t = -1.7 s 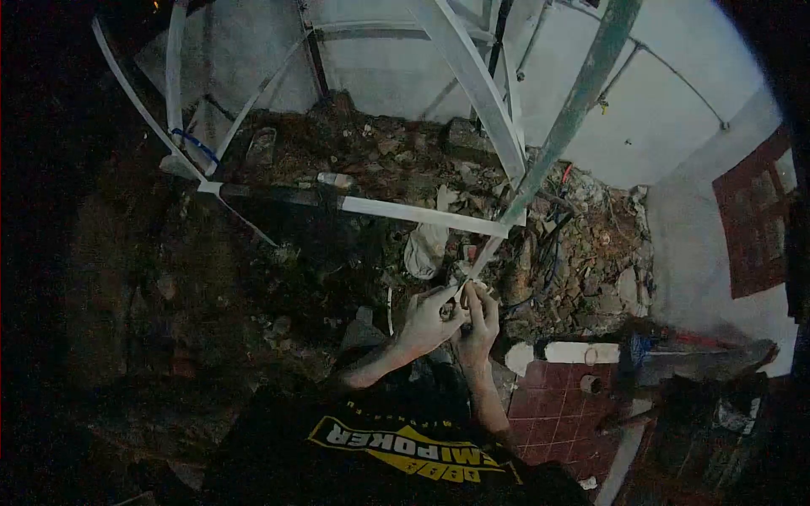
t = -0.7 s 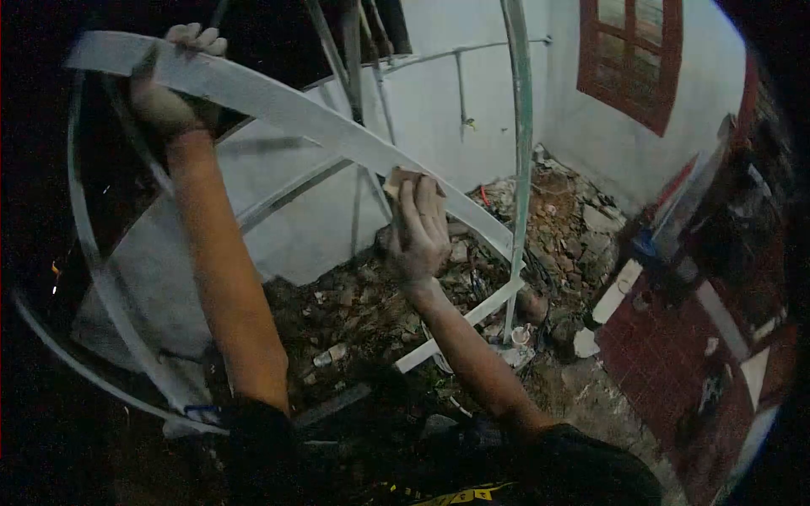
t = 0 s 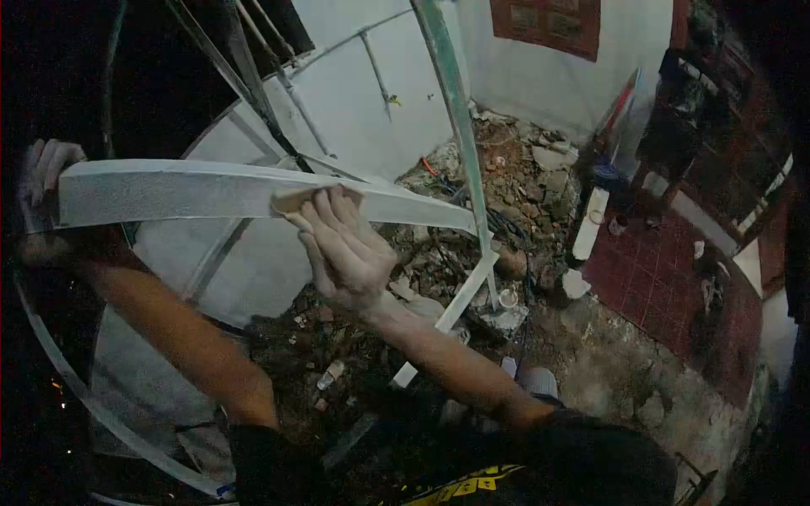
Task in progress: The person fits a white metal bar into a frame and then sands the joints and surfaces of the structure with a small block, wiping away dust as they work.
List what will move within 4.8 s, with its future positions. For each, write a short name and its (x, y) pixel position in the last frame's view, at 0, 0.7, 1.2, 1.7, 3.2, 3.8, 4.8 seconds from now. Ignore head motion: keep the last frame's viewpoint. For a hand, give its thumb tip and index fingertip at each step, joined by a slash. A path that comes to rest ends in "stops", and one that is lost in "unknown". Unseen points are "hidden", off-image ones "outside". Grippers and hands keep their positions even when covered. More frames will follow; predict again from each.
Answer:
small folded piece of sandpaper: (311, 199) (433, 218) (447, 215) (458, 218) (447, 226) (424, 221) (345, 224)
right hand: (327, 230)/(321, 208) (425, 230)/(424, 214) (424, 228)/(419, 216) (438, 229)/(437, 219) (440, 237)/(443, 225) (419, 235)/(416, 218) (373, 246)/(354, 230)

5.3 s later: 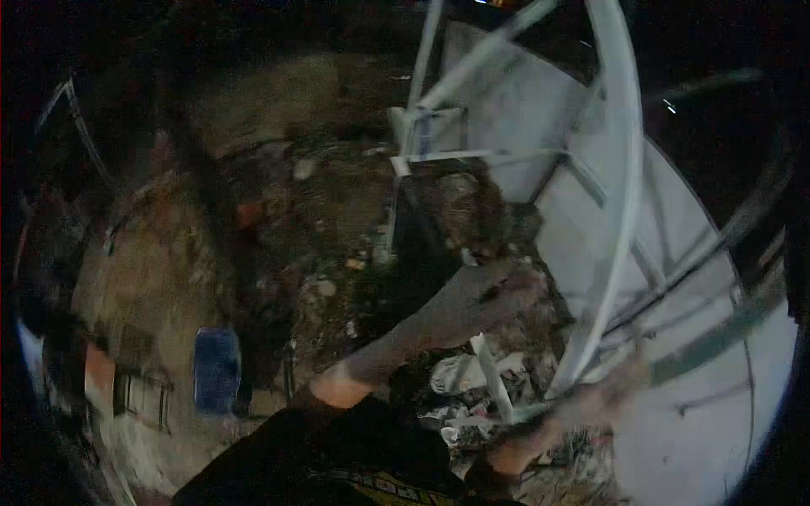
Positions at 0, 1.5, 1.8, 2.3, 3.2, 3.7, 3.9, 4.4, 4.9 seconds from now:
small folded piece of sandpaper: (532, 286) (370, 339) (377, 344) (387, 349) (583, 261) (597, 235) (616, 133) (623, 61) (627, 68)
left hand: (523, 300)/(528, 283) (381, 355)/(374, 342) (371, 368)/(365, 361) (374, 370)/(377, 359) (561, 286)/(571, 263) (613, 287)/(595, 225) (643, 196)/(614, 126) (633, 120)/(629, 77) (644, 128)/(629, 81)
right hand: (628, 352)/(642, 338) (676, 335)/(699, 355) (677, 337)/(705, 353) (671, 337)/(708, 345) (659, 349)/(706, 333) (655, 357)/(695, 359) (658, 363)/(701, 368) (662, 369)/(705, 373) (667, 361)/(712, 365)

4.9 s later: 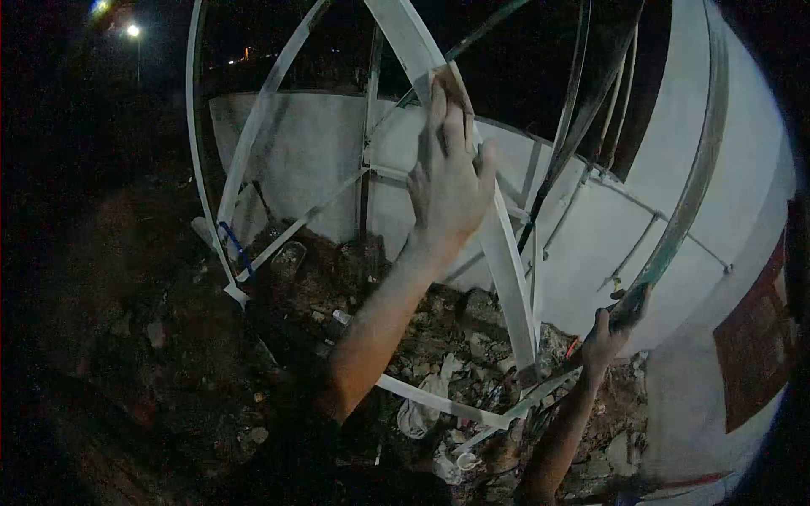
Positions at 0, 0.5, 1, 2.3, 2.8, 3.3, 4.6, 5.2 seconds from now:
small folded piece of sandpaper: (449, 89) (445, 81) (466, 157) (452, 116) (469, 160) (473, 197) hidden hidden
left hand: (492, 151)/(457, 104) (480, 109)/(440, 60) (507, 193)/(475, 138) (493, 150)/(449, 105) (500, 186)/(460, 142) (486, 218)/(460, 175) unknown
right hand: (603, 309)/(645, 284) (606, 312)/(645, 287) (604, 316)/(641, 291) (607, 309)/(646, 291) (611, 308)/(647, 292) (615, 301)/(649, 289) (589, 286)/(630, 273) (585, 287)/(628, 273)

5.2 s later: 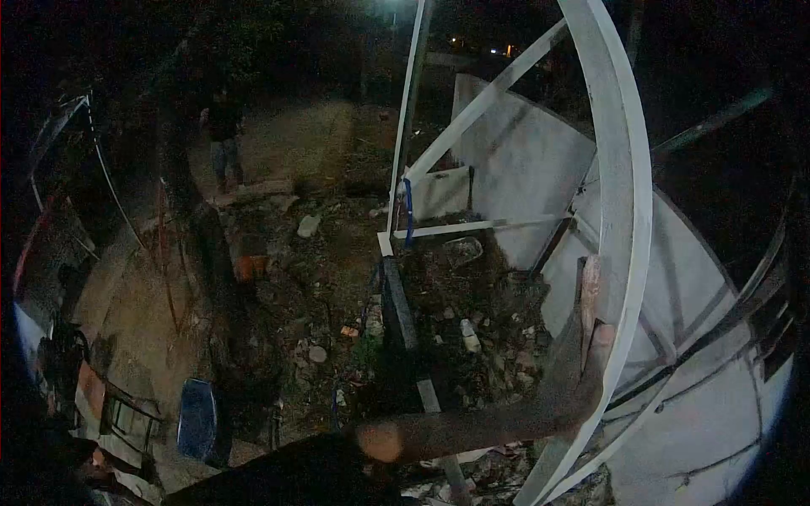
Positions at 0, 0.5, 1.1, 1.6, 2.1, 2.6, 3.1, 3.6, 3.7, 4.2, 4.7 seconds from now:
small folded piece of sandpaper: hidden hidden (613, 185) (617, 198) (627, 194) (630, 195) (618, 383) (631, 261) (595, 366) (617, 287) (623, 223)
right hand: (641, 481)/(682, 501) (636, 495)/outside outside outside unknown

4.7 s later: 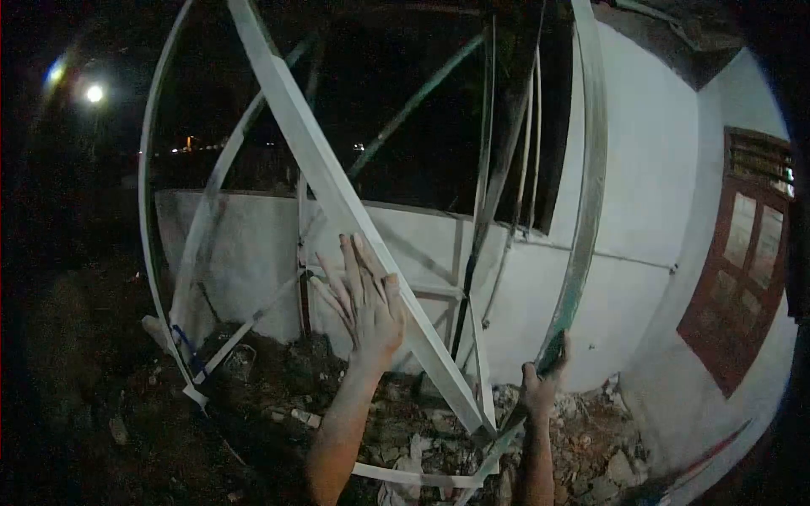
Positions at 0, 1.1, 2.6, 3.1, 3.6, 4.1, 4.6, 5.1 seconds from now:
small folded piece of sandpaper: (362, 254) (371, 275) (372, 259) (343, 267) (333, 218) (343, 227) (345, 233) (331, 233)
left hand: (394, 280)/(351, 245) (400, 306)/(378, 262) (420, 287)/(384, 248) (374, 283)/(339, 256) (371, 230)/(328, 202) (383, 252)/(337, 224) (382, 260)/(338, 226) (371, 274)/(343, 242)
right hand: (531, 365)/(563, 333) (535, 349)/(546, 335) (524, 360)/(538, 339) stops

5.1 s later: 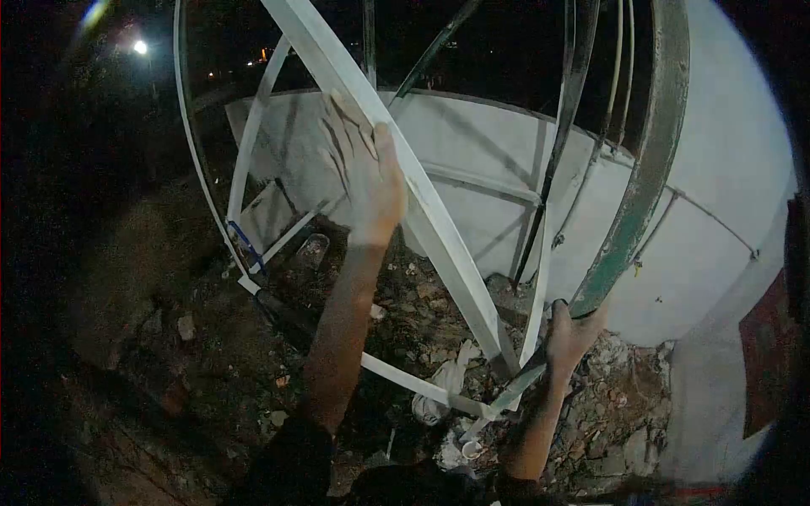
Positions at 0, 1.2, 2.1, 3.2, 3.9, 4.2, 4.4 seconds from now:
small folded piece of sandpaper: (349, 111) (452, 247) (390, 150) (474, 309) (428, 210) (486, 302) (496, 345)
left hand: (398, 155)/(364, 121) (470, 264)/(444, 223) (436, 201)/(409, 159) (449, 325)/(465, 293) (427, 233)/(444, 200) (462, 311)/(497, 306) (465, 336)/(499, 349)
right hand: (562, 305)/(597, 276) (578, 302)/(607, 278) (576, 302)/(604, 276) (570, 293)/(598, 276) (603, 287)/(596, 276) stops

